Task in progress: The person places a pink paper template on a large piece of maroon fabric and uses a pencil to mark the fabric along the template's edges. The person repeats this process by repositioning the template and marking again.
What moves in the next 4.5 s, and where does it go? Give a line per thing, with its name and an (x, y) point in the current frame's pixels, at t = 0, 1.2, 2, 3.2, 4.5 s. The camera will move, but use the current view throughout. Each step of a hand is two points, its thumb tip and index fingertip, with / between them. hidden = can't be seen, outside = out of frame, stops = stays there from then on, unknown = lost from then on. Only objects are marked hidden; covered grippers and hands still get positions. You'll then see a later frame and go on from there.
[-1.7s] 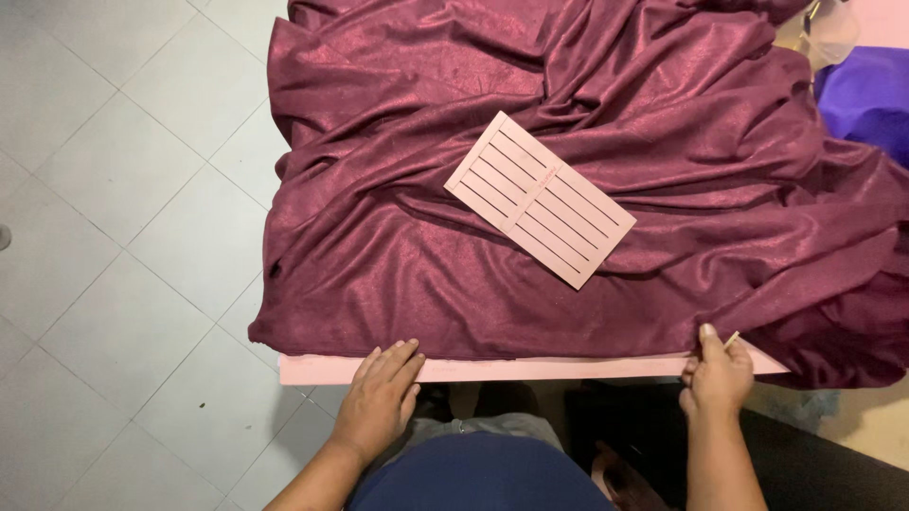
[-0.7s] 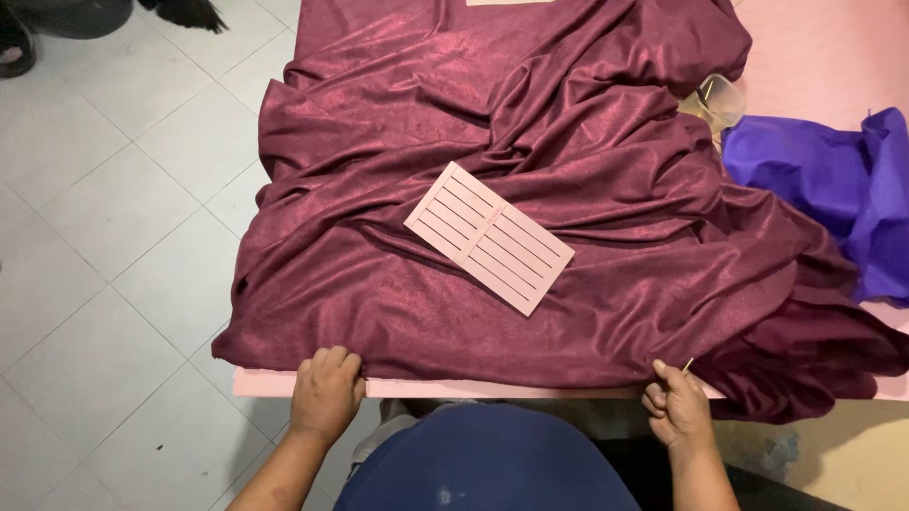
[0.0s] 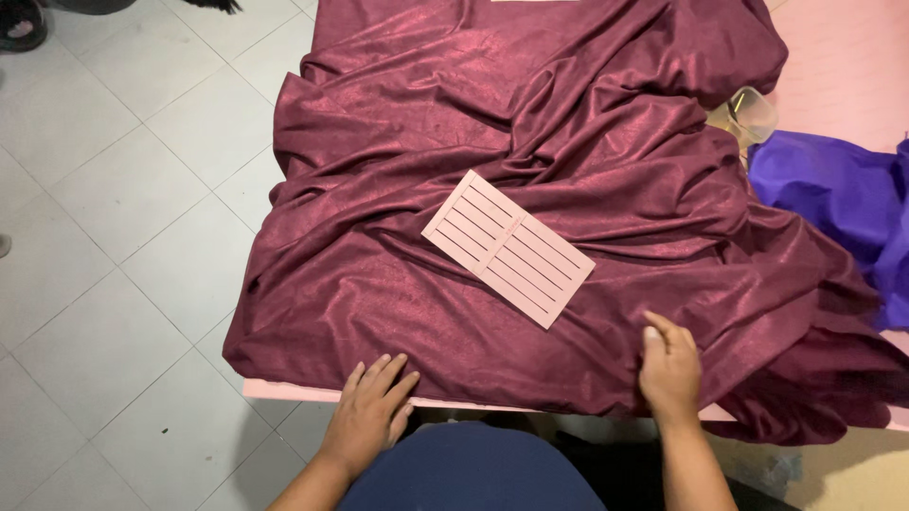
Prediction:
pink slotted paper template: (508, 248) (508, 248) (498, 249) (567, 306) (516, 336)
left hand: (412, 405)/(414, 372) (416, 386)/(406, 348) (431, 345)/(430, 319) (448, 386)/(446, 348) (388, 375)/(383, 342)
right hand: (652, 331)/(650, 314) (594, 366)/(588, 346) (536, 298)/(558, 262) (632, 314)/(634, 317) (576, 316)/(576, 314)

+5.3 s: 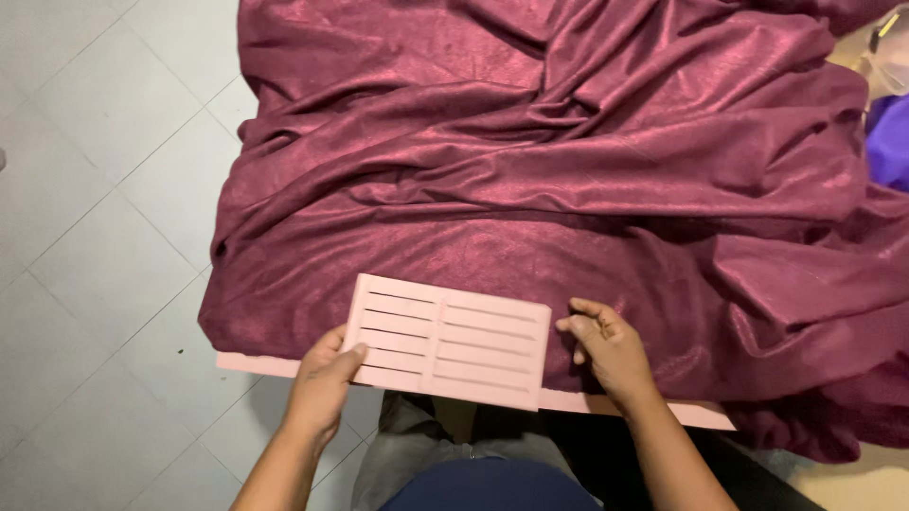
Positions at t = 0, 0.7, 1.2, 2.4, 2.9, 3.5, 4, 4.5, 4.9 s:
pink slotted paper template: (446, 342) (441, 292) (462, 302) (474, 315) (468, 306) (468, 299) (467, 298) (470, 305) (473, 307)
left hand: (362, 343)/(373, 326) (372, 307)/(376, 293) (392, 315)/(390, 287) (400, 324)/(412, 299) (386, 318)/(401, 295) (384, 319)/(396, 300) (384, 322)/(392, 307) (390, 329)/(396, 312) (392, 333)/(399, 317)
right hand: (574, 323)/(569, 309) (625, 366)/(650, 348) (644, 350)/(667, 338) (533, 349)/(531, 326) (559, 337)/(565, 317) (624, 335)/(615, 320) (650, 350)/(643, 338) (620, 355)/(618, 344) (627, 356)/(625, 347)

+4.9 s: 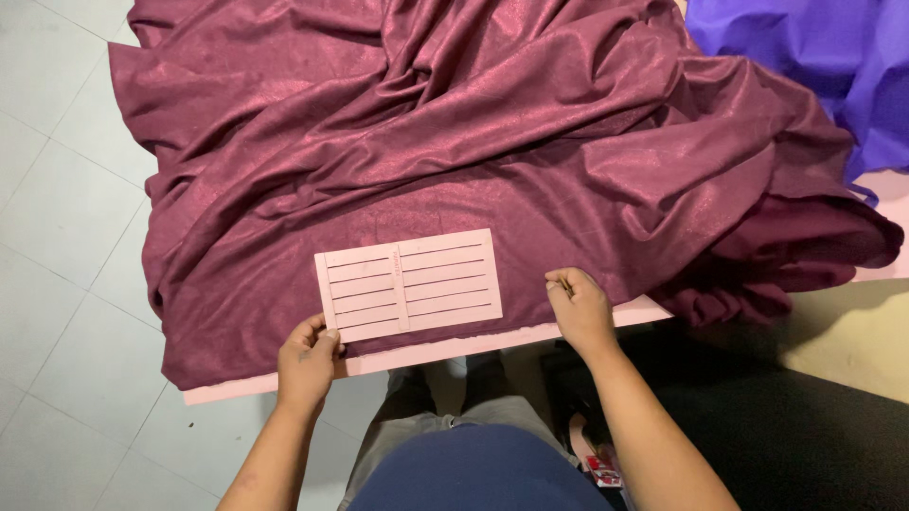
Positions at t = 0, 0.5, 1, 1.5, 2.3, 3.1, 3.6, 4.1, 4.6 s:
left hand: (333, 330)/(339, 314) (339, 332)/(346, 316) (339, 334)/(339, 321) (330, 338)/(334, 317) (339, 343)/(335, 315) (419, 353)/(419, 310) (437, 340)/(431, 308) (450, 340)/(443, 299) (446, 340)/(435, 308)
right hand: (552, 282)/(551, 276) (550, 279)/(550, 272) (512, 302)/(511, 285) (512, 304)/(510, 284) (515, 303)/(515, 281) (514, 300)/(518, 278) (540, 278)/(536, 263) (523, 277)/(518, 269) (397, 262)/(388, 241)

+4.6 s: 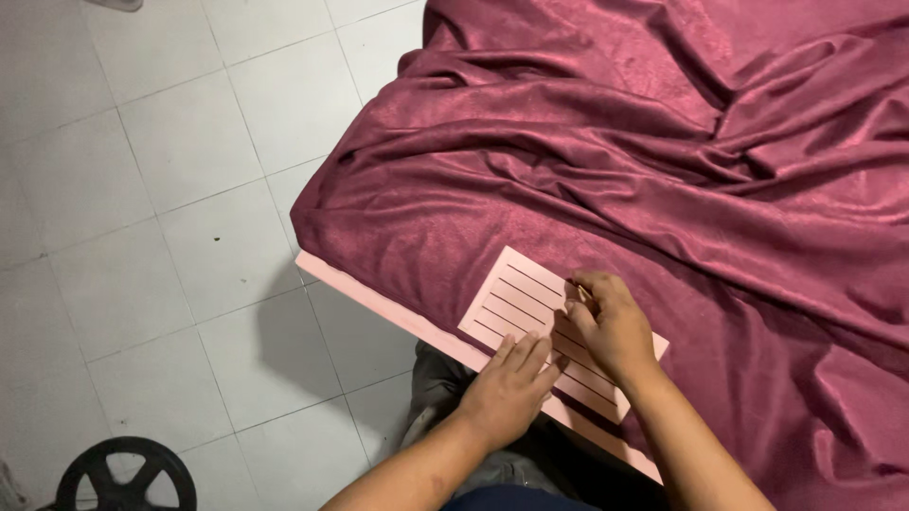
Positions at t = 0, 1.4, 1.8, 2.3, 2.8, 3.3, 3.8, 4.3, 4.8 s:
thin pencil: (584, 294) (573, 284) (573, 280) (577, 286) (602, 331) (628, 378) (655, 425) (660, 420) (643, 383)
left hand: (545, 397)/(557, 362) (529, 385)/(544, 365) (528, 384)/(543, 363) (522, 378)/(544, 354) (528, 366)/(502, 312) (513, 363)/(480, 306) (510, 364)/(483, 308) (538, 375)/(547, 342) (541, 383)/(558, 346)
right hand: (568, 302)/(574, 277) (550, 299)/(554, 275) (552, 300)/(552, 276) (559, 303)/(561, 279) (658, 398)/(658, 400) (625, 411)/(639, 423) (624, 410)/(639, 424) (633, 405)/(638, 412) (652, 381)/(644, 372)

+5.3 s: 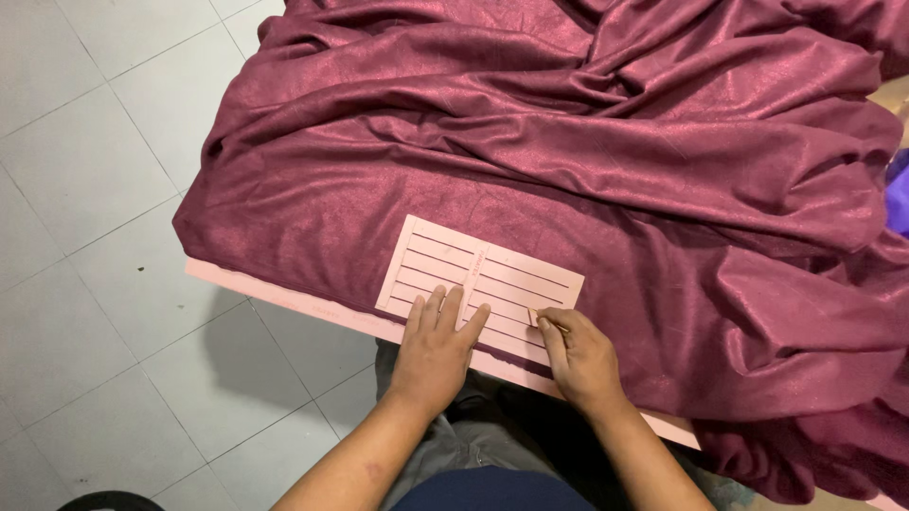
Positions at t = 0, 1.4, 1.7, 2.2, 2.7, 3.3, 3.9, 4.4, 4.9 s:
thin pencil: (548, 321) (502, 311) (486, 286) (424, 276) (418, 270) (408, 263) (384, 293) stops
left hand: (468, 342)/(486, 303) (470, 336)/(477, 301) (472, 336)/(466, 310) (463, 337)/(465, 299) (471, 343)/(475, 306) (476, 341)/(472, 291) (468, 341)/(468, 304) (474, 341)/(476, 308) (475, 332)/(472, 295)
right hand: (547, 325)/(545, 316) (501, 305)/(506, 297) (481, 290)/(481, 281) (429, 287)/(425, 274) (430, 277)/(424, 265) (416, 268)/(411, 259) (404, 294)/(396, 284) stops

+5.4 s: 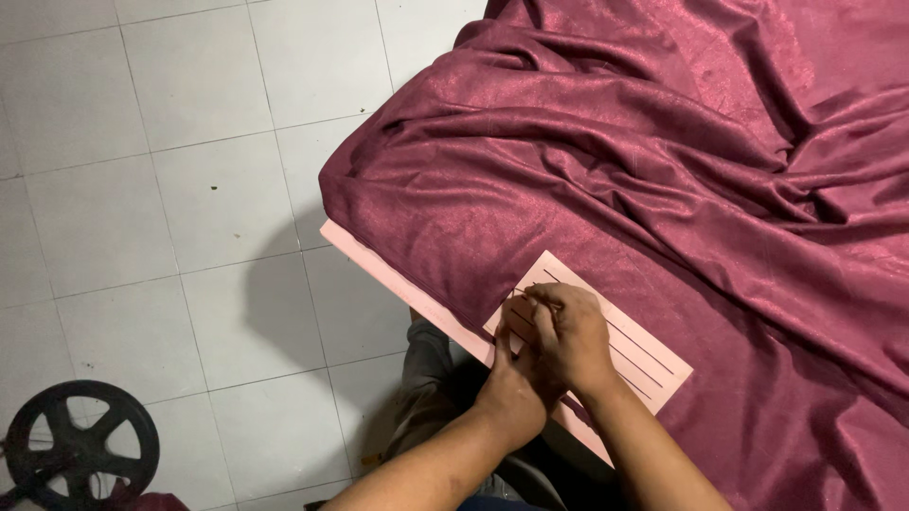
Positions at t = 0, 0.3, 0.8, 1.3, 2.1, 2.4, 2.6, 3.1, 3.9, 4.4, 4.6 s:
thin pencil: (528, 294) (546, 309) (583, 341) (522, 319) (553, 342) (564, 346) (643, 411) (635, 427) (652, 443) (654, 449) (633, 456)
left hand: (561, 393)/(576, 351) (549, 395)/(565, 365) (550, 390)/(559, 364) (551, 395)/(558, 357) (539, 392)/(552, 357) (533, 393)/(554, 358) (532, 392)/(565, 364) (547, 355)/(568, 358) (551, 358)/(575, 350) (563, 363)/(619, 385) (562, 363)/(625, 395)
right hand: (535, 305)/(528, 295) (555, 313)/(550, 302) (587, 351)/(583, 338) (536, 347)/(531, 328) (551, 352)/(555, 339) (570, 352)/(565, 341) (645, 410)/(637, 399) (632, 419)/(634, 412) (652, 433)/(649, 429) (658, 445)/(655, 437) (646, 458)/(640, 449)

